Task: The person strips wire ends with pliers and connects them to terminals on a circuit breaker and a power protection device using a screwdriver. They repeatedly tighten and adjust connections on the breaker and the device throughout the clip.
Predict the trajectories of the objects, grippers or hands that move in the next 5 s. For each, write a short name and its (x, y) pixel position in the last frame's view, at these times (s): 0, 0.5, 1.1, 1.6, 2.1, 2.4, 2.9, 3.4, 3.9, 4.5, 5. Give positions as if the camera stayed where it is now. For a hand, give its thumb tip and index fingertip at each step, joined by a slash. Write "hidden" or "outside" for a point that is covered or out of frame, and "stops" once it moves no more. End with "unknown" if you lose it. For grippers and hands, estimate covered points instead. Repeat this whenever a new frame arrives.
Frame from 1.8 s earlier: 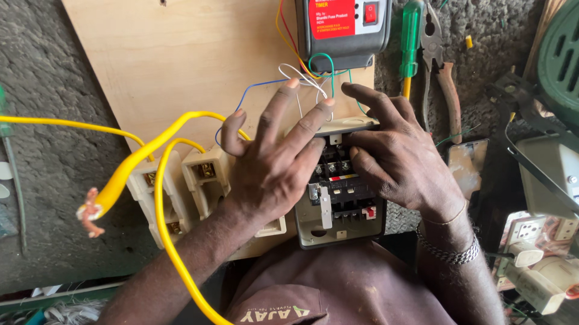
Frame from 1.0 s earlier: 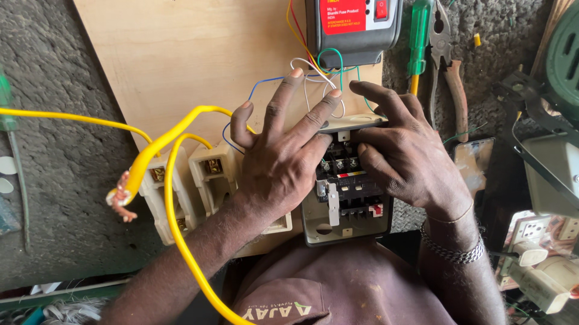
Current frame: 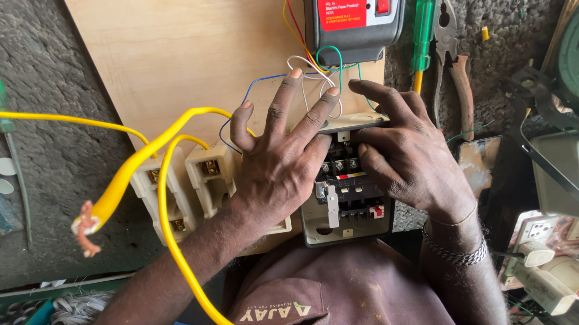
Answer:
thin green wire: (341, 63) (341, 63) (353, 62) (349, 66) (351, 66) (351, 64) (346, 72) (354, 74) (346, 84) (348, 85) (354, 84)
left hand: (315, 141)/(309, 153) (321, 137)/(318, 134) (322, 147)/(311, 152) (324, 136)/(317, 142) (327, 142)/(317, 147) (327, 143)/(319, 147) (331, 143)/(318, 143) (332, 154)/(334, 150) (341, 168)/(343, 152) (334, 153)/(329, 145) (318, 153)/(319, 147)
right hand: (361, 154)/(361, 149) (360, 153)/(362, 151) (362, 151)/(367, 152) (364, 151)/(362, 151) (363, 151)/(360, 148) (363, 151)/(360, 147) (363, 152)/(360, 149) (363, 151)/(359, 144) (352, 159)/(363, 150) (349, 148)/(353, 146) (370, 157)/(369, 144)

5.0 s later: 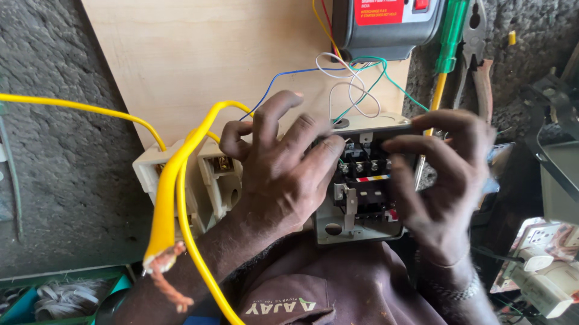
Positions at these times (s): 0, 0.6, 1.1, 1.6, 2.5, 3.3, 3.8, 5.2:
thin green wire: (375, 82) (369, 60) (366, 59) (366, 62) (369, 63) (368, 66) (366, 64) (361, 61)
right hand: (387, 160)/(386, 146) (374, 166)/(363, 143) (365, 169)/(357, 142) (371, 169)/(362, 146) (375, 165)/(363, 144) (372, 164)/(360, 146) (375, 164)/(364, 148) (372, 164)/(359, 141)

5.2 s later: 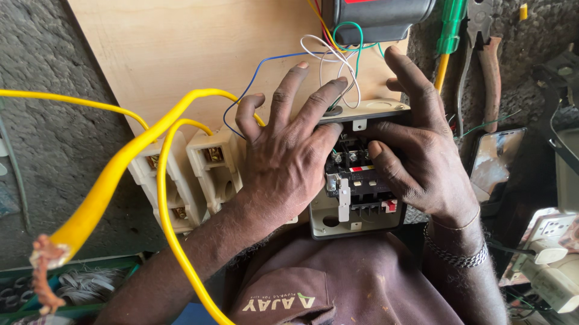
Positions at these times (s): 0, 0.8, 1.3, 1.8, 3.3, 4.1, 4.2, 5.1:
green-handled screwdriver with yellow shaft: (443, 61) (443, 61) (453, 69) outside (517, 250) (482, 239) (487, 237) (526, 206)
thin green wire: (361, 42) (363, 42) (386, 63) (382, 72) (384, 61) (379, 65) stops
right hand: (371, 150)/(358, 127) (371, 149)/(359, 124) (465, 57)/(489, 36) (511, 148)/(518, 116) (499, 239)/(497, 210) (434, 213)/(441, 194) (441, 214)/(441, 191) (491, 185)/(548, 150)

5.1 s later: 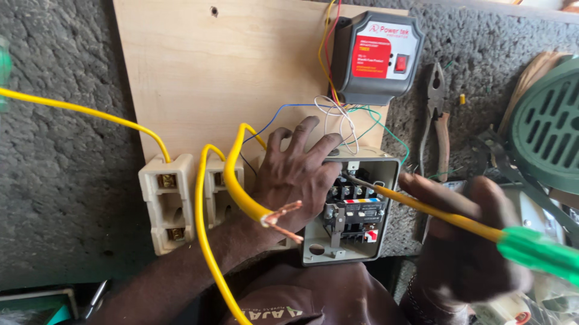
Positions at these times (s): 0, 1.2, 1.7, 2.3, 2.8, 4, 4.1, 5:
green-handled screwdriver with yellow shaft: (484, 231) (498, 149) (498, 145) (479, 120) (472, 120) (513, 252) (512, 265) (484, 268)
thin green wire: (374, 124) (370, 111) (370, 112) (367, 110) (365, 111) (372, 111) (373, 111) (372, 107)
left hand: (328, 175)/(321, 176) (334, 169)/(331, 168) (343, 167)/(333, 170) (341, 170)/(333, 173) (334, 170)/(328, 177) (341, 166)/(324, 180) (340, 168)/(327, 180) (341, 171)/(327, 178)
right hand: (464, 215)/(496, 193) (473, 158)/(496, 138) (476, 155)/(495, 137) (464, 135)/(474, 117) (461, 128)/(468, 114) (517, 256)/(492, 229) (507, 262)/(473, 236) (499, 262)/(441, 238)

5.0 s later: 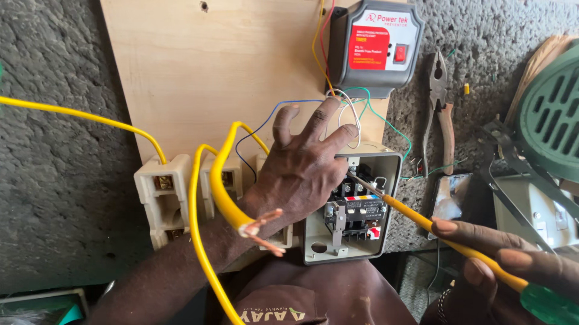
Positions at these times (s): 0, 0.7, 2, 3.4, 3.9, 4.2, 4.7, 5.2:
green-handled screwdriver with yellow shaft: (489, 265) (481, 254) (469, 266) (475, 257) (465, 256) (469, 252) (476, 266) (457, 281)
left hand: (337, 169)/(323, 176) (342, 168)/(324, 178) (344, 170)/(320, 181) (342, 176)/(325, 181) (351, 176)/(325, 179) (344, 172)/(327, 180) (337, 164)/(329, 173) (328, 160)/(331, 169)
right hand: (505, 259)/(444, 235) (493, 253)/(439, 231) (521, 271)/(467, 238) (573, 283)/(509, 215) outside/(521, 220) outside/(529, 231) outside/(518, 247) outside/(485, 269)

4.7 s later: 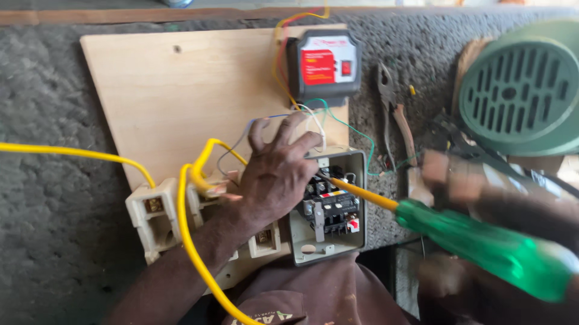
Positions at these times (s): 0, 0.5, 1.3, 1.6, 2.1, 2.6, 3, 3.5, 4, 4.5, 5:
green-handled screwdriver with yellow shaft: (425, 221) (414, 238) (419, 258) (450, 273) (453, 266) (436, 247) (431, 265) (433, 246) (420, 247) (432, 278) (451, 174)
left hand: (307, 167)/(303, 177) (300, 166)/(304, 173) (297, 169)/(302, 176) (298, 166)/(303, 174) (298, 163)/(304, 171) (301, 167)/(312, 168) (300, 167)/(305, 174) (289, 167)/(301, 172) (291, 167)/(301, 172) (293, 167)/(302, 172) (299, 171)/(303, 174)
right hand: (543, 260)/(455, 200) (555, 310)/(440, 227) (439, 306)/(440, 234) outside/(453, 294) (434, 310)/(457, 314) (418, 284)/(450, 284) (396, 250)/(429, 238) (391, 226)/(454, 214) (394, 234)/(429, 229) (423, 275)/(492, 246) (433, 156)/(477, 114)

